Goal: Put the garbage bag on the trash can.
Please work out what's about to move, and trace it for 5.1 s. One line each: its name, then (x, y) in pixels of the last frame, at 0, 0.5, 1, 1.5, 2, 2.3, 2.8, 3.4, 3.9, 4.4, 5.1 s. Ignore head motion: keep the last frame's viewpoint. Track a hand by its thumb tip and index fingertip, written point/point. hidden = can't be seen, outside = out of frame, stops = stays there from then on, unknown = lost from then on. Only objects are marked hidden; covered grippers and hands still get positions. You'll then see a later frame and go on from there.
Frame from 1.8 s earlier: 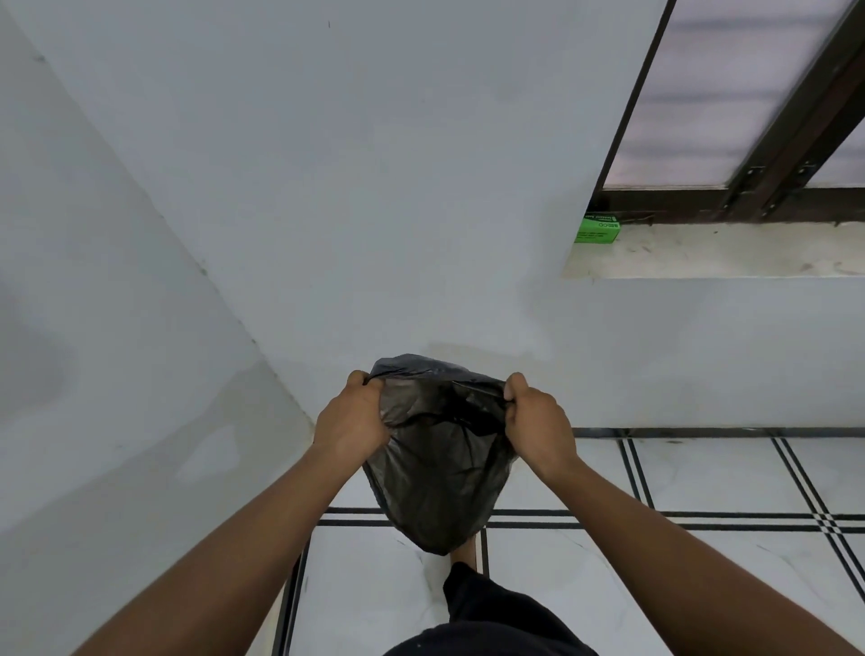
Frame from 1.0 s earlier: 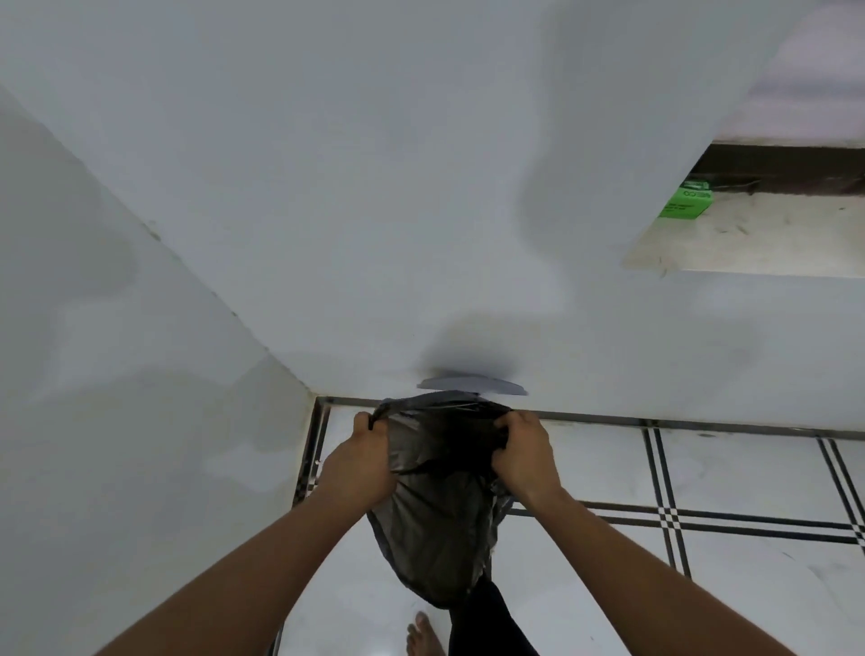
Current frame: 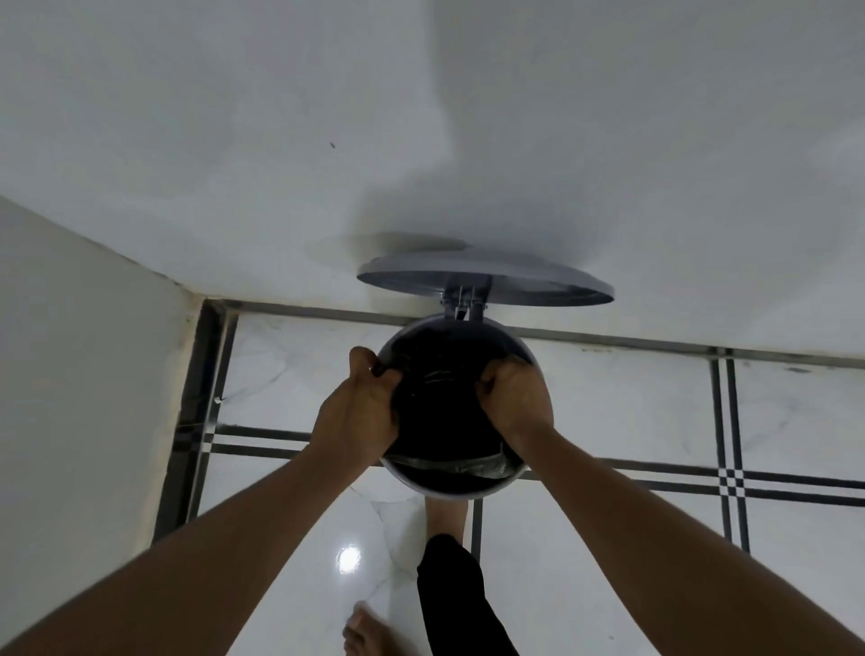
black garbage bag: (447, 403) (459, 405) (456, 396) (452, 378) (454, 383) (454, 384) (455, 389) (459, 394) (462, 411) (460, 424) (455, 418)
left hand: (391, 409)/(392, 384) (396, 394)/(427, 357) (379, 369)/(406, 327) (370, 337)/(399, 311) (373, 352)/(381, 348) (383, 390)/(383, 352) (354, 409)/(363, 401) (380, 452)/(388, 424) (407, 475)/(379, 419) (398, 481)/(374, 434) (378, 363)/(378, 357)
right hand: (487, 380)/(484, 381) (519, 377)/(515, 378) (532, 370)/(525, 345) (541, 342)/(513, 322) (529, 347)/(526, 349) (549, 398)/(541, 384) (560, 412)/(554, 401) (554, 438)/(546, 423) (533, 470)/(535, 435) (520, 485)/(530, 444) (536, 387)/(541, 392)

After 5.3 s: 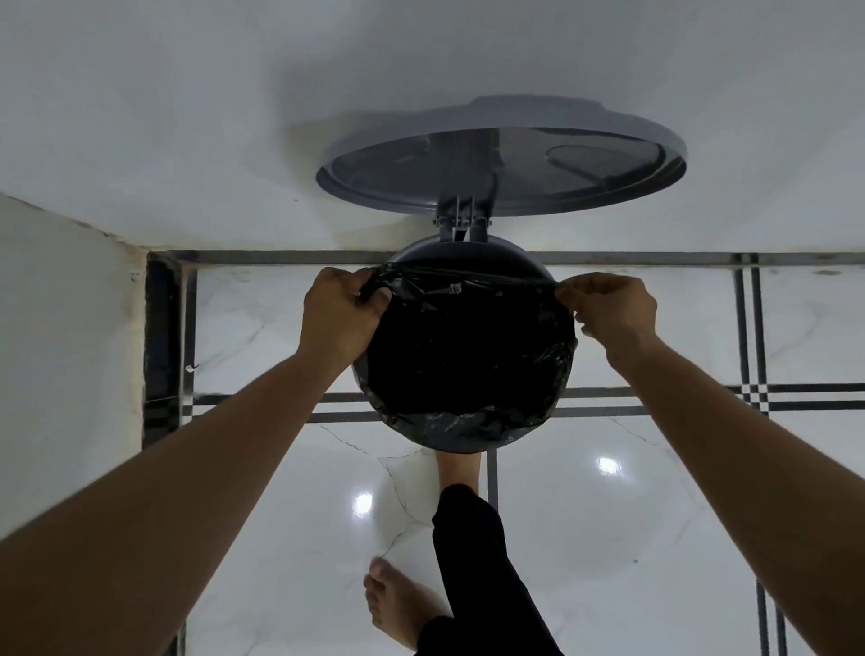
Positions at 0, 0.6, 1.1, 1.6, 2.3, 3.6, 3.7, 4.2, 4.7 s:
black garbage bag: (465, 356) (457, 348) (460, 344) (459, 339) (462, 339) (483, 361) stops
left hand: (383, 286)/(383, 279) (395, 253)/(403, 239) (394, 237)/(405, 239) (394, 243)/(401, 253) (410, 258)/(429, 255) (558, 295)/(564, 291) (557, 293)/(549, 283) (546, 264)/(559, 277) (553, 263)/(562, 273)
right hand: (560, 291)/(562, 288) (513, 288)/(512, 267) (514, 260)/(517, 264) (537, 248)/(531, 257) (527, 242)/(516, 262) (540, 253)/(536, 253) (545, 257)/(540, 256) (575, 319)/(570, 320) (584, 346)/(570, 329)

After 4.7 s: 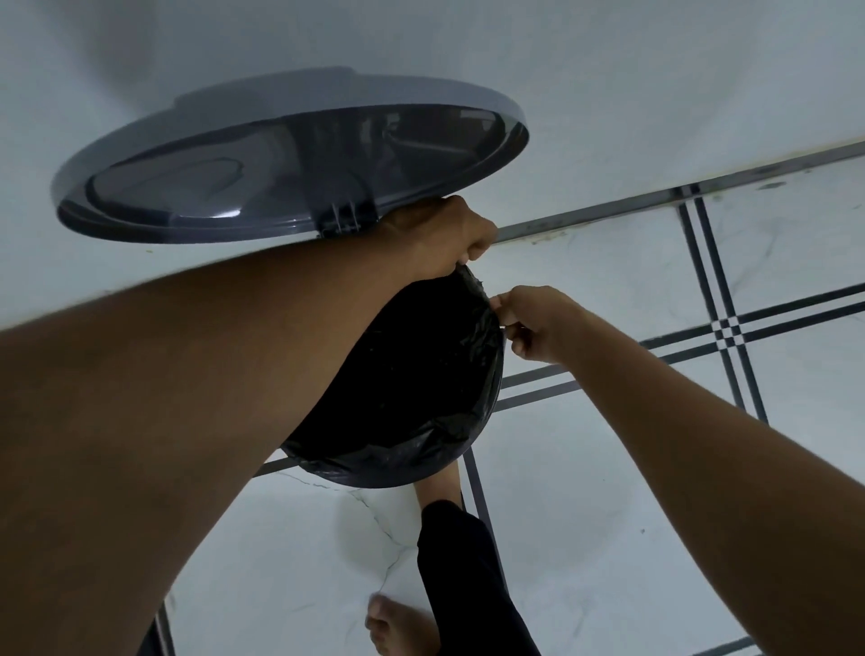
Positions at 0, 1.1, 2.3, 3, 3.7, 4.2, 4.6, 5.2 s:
black garbage bag: (406, 381) (378, 368) (376, 360) stops
left hand: (448, 254)/(467, 261) (348, 242)/(374, 231) (272, 279)/(273, 294) (265, 290)/(264, 296) (276, 275)/(267, 290) (282, 277)/(277, 280) (282, 267)/(280, 292) (251, 327)/(265, 337)
right hand: (514, 333)/(492, 320) (445, 251)/(422, 241) (382, 237)/(407, 244) (379, 228)/(395, 250) (380, 229)/(402, 247) (379, 229)/(408, 244) (381, 230)/(407, 246) (434, 250)/(434, 267)

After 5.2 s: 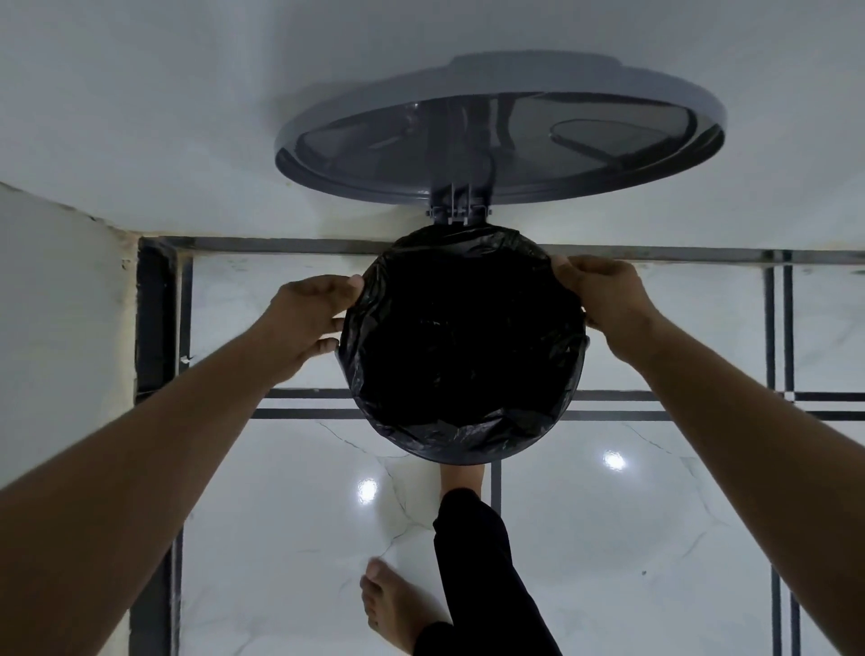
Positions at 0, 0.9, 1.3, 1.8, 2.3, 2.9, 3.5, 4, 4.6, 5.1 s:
black garbage bag: (464, 342) (485, 319) (497, 321) (500, 319) (471, 346) (465, 343) (459, 339) (459, 333) stops
left hand: (362, 281)/(365, 293) (350, 349)/(340, 340) (347, 349)/(339, 338) (350, 348)/(343, 337) (409, 238)/(402, 233) (391, 236)/(390, 241) (343, 382)/(374, 385) (343, 392)/(372, 409) (360, 413)/(413, 415) (359, 415)/(415, 416)
right hand: (551, 253)/(542, 269) (425, 353)/(437, 344) (438, 353)/(450, 347) (430, 347)/(445, 334) (517, 241)/(511, 227) (505, 237)/(508, 233) (584, 351)/(567, 363) (573, 384)/(558, 391) (574, 388)/(541, 382) (569, 409)/(508, 418)

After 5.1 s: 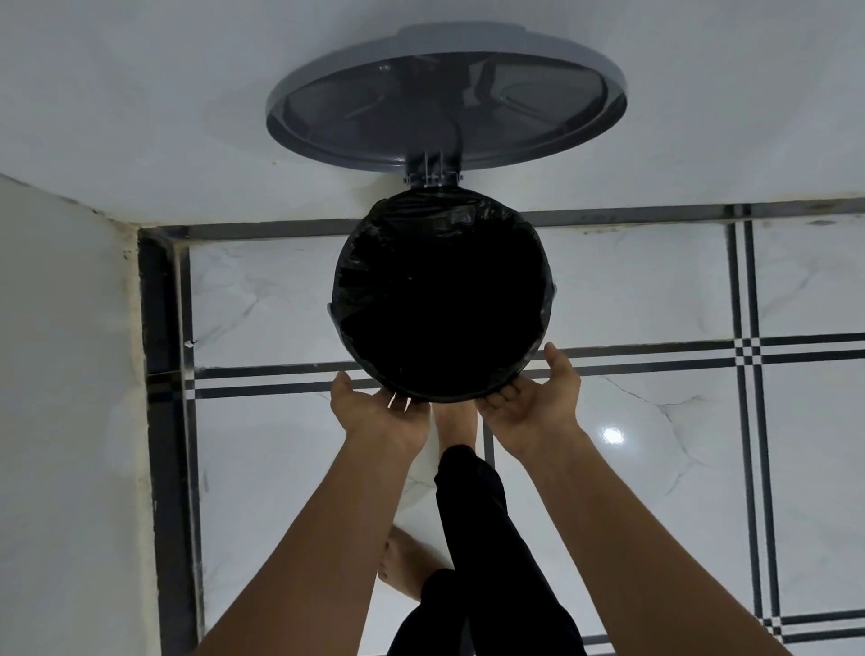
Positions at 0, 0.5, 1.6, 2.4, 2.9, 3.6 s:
gray trash can lid: (446, 99) (446, 99) (446, 99) (446, 99) (446, 99) (464, 213)
left hand: (354, 362)/(405, 363) (315, 329)/(369, 337) (384, 190)/(382, 215) (371, 169)/(384, 203) (377, 209)/(376, 201) (450, 302)/(450, 220)
right hand: (537, 342)/(487, 358) (567, 306)/(535, 326) (487, 206)/(506, 234) (480, 187)/(493, 197) (525, 178)/(514, 183) (512, 277)/(530, 204)

